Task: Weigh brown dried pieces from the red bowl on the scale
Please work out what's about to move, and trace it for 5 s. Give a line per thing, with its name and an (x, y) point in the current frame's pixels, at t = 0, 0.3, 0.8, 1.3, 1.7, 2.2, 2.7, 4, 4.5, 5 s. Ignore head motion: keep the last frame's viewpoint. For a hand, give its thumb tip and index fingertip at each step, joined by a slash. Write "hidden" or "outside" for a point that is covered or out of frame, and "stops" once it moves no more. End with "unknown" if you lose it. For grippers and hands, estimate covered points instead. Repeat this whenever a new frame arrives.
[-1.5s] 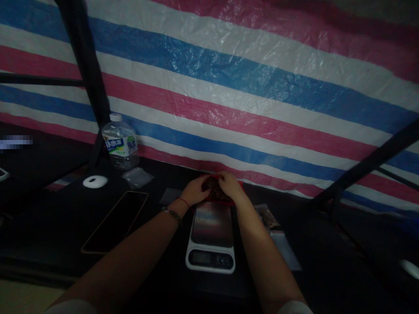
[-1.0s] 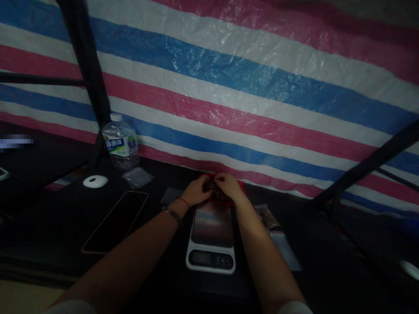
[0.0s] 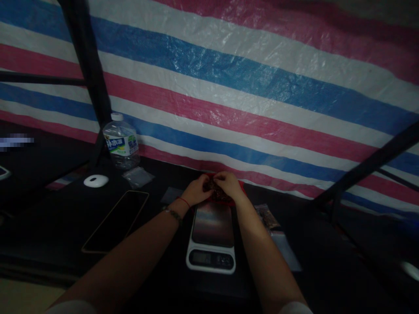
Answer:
small clear plastic cup: (211, 186) (211, 186) (211, 185) (210, 185) (211, 184) (212, 184) (220, 192) (216, 212) stops
small clear zip bag: (172, 195) (172, 195) (172, 195) (172, 195) (172, 195) (172, 195) (172, 195) (172, 195) (172, 195) (182, 195)
left hand: (212, 192)/(210, 182) (212, 190)/(210, 180) (211, 190)/(210, 181) (210, 189)/(212, 179) (209, 189)/(214, 177) (213, 191)/(218, 177) (218, 202)/(222, 183) (206, 183)/(210, 173) (190, 189)/(191, 188) (186, 207)/(193, 189)
right hand: (216, 180)/(213, 179) (216, 180)/(212, 179) (216, 181)/(210, 177) (212, 186)/(207, 177) (212, 185)/(209, 175) (215, 185)/(216, 176) (221, 196)/(223, 185) (220, 219)/(215, 204) (233, 197)/(227, 194) (234, 197)/(227, 193)

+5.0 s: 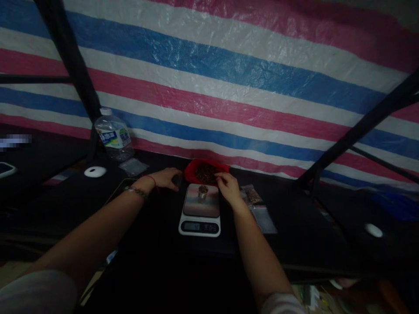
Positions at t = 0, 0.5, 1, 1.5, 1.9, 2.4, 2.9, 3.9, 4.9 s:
small clear zip bag: (175, 181) (181, 163) (184, 168) (187, 170) (186, 169) (186, 168) (186, 168) (186, 171) (184, 168)
left hand: (178, 190)/(184, 175) (187, 169)/(184, 156) (190, 173)/(187, 159) (191, 175)/(190, 161) (191, 174)/(189, 161) (190, 173)/(189, 161) (190, 173)/(188, 161) (192, 177)/(190, 163) (190, 173)/(185, 162)
right hand: (219, 179)/(213, 176) (218, 179)/(213, 175) (202, 177)/(195, 176) (205, 175)/(199, 176) (210, 178)/(207, 177) (204, 189)/(200, 190) (209, 183)/(202, 184) (212, 181)/(208, 179) (207, 201)/(205, 180)

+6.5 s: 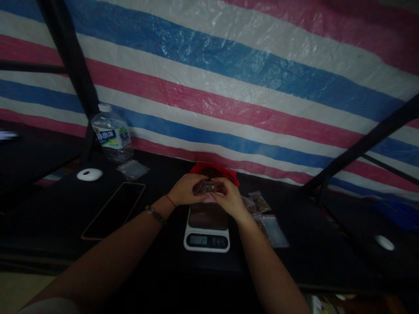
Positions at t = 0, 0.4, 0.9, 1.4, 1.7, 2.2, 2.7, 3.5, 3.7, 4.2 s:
small clear plastic cup: (213, 187) (213, 185) (209, 198) stops
small clear zip bag: (201, 188) (198, 186) (185, 170) stops
left hand: (207, 198)/(209, 181) (205, 193)/(206, 177) (192, 172)/(186, 160) (193, 173)/(188, 162) stops
right hand: (211, 193)/(212, 180) (214, 192)/(214, 174) (210, 206)/(204, 192) (213, 176)/(209, 172) (205, 174)/(204, 167) (210, 178)/(206, 176) (211, 180)/(205, 176) (210, 185)/(205, 179) (210, 184)/(204, 178) (210, 181)/(206, 179)

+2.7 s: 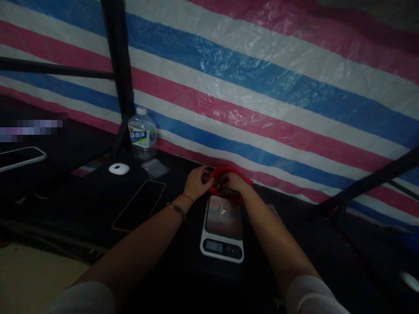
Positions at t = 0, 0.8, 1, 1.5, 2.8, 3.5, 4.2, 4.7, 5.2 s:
right hand: (225, 186)/(220, 182) (225, 192)/(220, 185) (224, 190)/(219, 184) (225, 187)/(221, 185) (227, 207)/(222, 206) (231, 184)/(228, 185) (223, 187)/(216, 185) (221, 189)/(215, 187) (224, 185)/(219, 184)

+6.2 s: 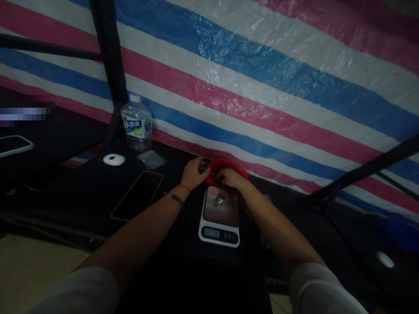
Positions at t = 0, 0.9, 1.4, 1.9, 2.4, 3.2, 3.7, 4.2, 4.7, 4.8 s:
right hand: (221, 181)/(216, 180) (224, 196)/(219, 197) (222, 195)/(218, 191) (226, 195)/(221, 195) (223, 183)/(218, 179) (223, 186)/(218, 180) (222, 184)/(218, 179) (225, 180)/(221, 178) stops

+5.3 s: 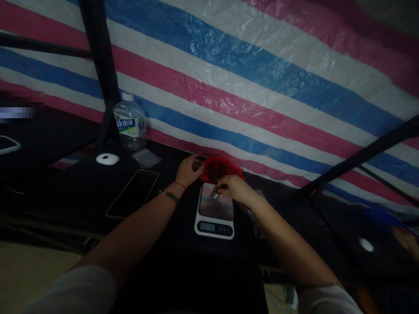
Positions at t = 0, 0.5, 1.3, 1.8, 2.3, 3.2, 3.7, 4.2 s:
right hand: (220, 191)/(215, 192) (220, 190)/(218, 189) (221, 174)/(218, 174) (223, 189)/(219, 189) (217, 190)/(215, 189) (217, 193)/(212, 191) (225, 175)/(219, 173) (213, 176)/(209, 176)

